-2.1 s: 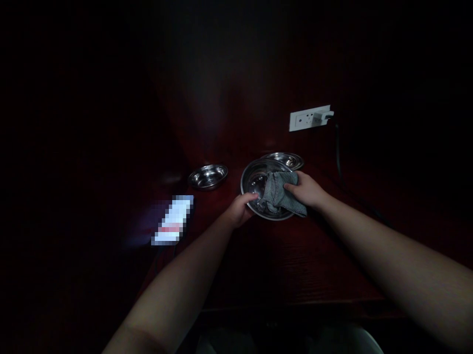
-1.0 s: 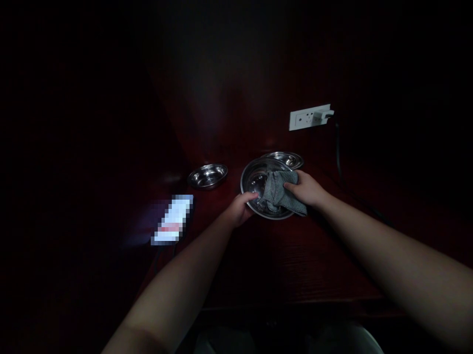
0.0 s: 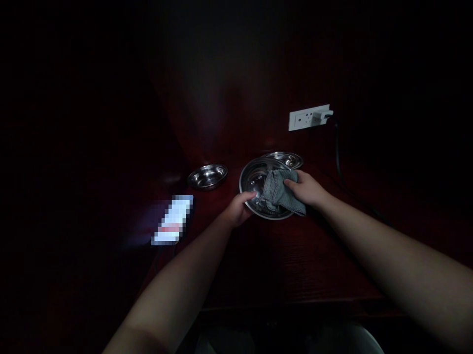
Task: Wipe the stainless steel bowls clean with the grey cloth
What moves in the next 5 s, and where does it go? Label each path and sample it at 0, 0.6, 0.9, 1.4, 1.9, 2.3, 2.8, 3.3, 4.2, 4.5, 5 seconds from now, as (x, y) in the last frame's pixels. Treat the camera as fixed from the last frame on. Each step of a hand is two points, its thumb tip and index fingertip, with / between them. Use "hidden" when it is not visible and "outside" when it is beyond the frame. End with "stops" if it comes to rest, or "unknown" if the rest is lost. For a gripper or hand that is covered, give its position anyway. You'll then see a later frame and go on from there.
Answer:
left hand: (256, 194)/(264, 191) (250, 187)/(262, 188) (255, 195)/(262, 188) (254, 197)/(263, 191) (255, 199)/(263, 192) (254, 199)/(263, 192) (254, 198)/(262, 192) (252, 192)/(262, 193) (252, 188)/(261, 189) (250, 187)/(260, 186) (247, 186)/(260, 185)

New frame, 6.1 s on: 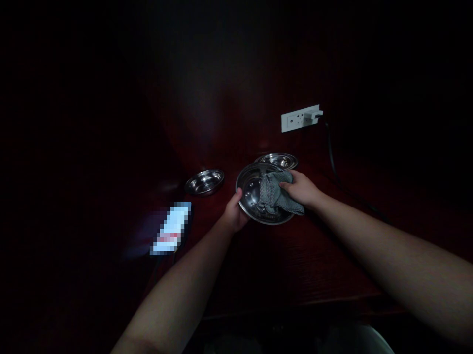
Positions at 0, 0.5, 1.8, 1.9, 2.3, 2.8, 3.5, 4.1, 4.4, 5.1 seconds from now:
stainless steel bowl: (265, 194) (265, 196) (266, 196) (267, 197) (270, 204) (268, 193) (273, 204) (268, 192) stops
left hand: (241, 187)/(257, 186) (242, 188)/(257, 186) (246, 191)/(258, 190) (246, 191)/(259, 191) (244, 189)/(260, 191) (248, 191)/(263, 190) (244, 189)/(264, 194) (252, 194)/(261, 191) (250, 193)/(258, 189) (251, 193)/(256, 187)
right hand: (280, 183)/(277, 177) (280, 185)/(277, 179) (280, 186)/(278, 181) (281, 186)/(278, 181) (280, 187)/(275, 182) (281, 183)/(279, 180) (280, 187)/(276, 184) (284, 182)/(281, 175) (284, 181)/(291, 170) (275, 190)/(281, 175)

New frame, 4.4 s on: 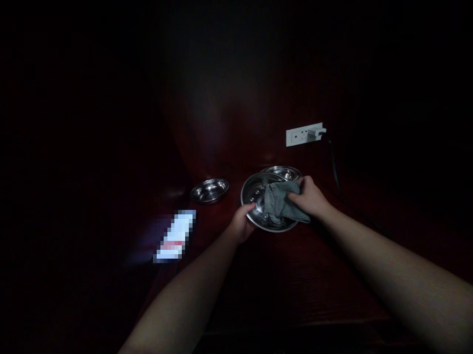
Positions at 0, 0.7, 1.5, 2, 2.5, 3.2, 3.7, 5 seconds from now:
right hand: (288, 194)/(295, 184) (280, 203)/(285, 188) (285, 201)/(282, 194) (285, 200)/(287, 187) (284, 199)/(285, 184) (286, 199)/(288, 184) (284, 200)/(283, 194) (284, 198)/(283, 191)

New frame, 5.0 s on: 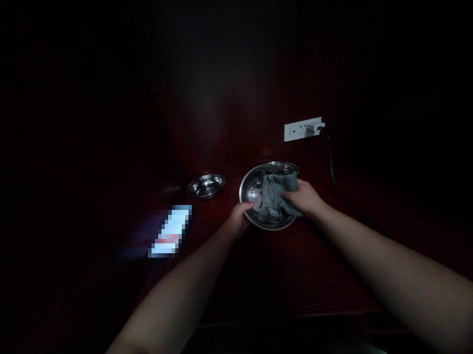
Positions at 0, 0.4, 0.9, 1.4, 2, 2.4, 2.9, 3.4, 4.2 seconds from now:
left hand: (254, 203)/(261, 196) (254, 202)/(263, 198) (252, 201)/(260, 199) (246, 196)/(262, 196) stops

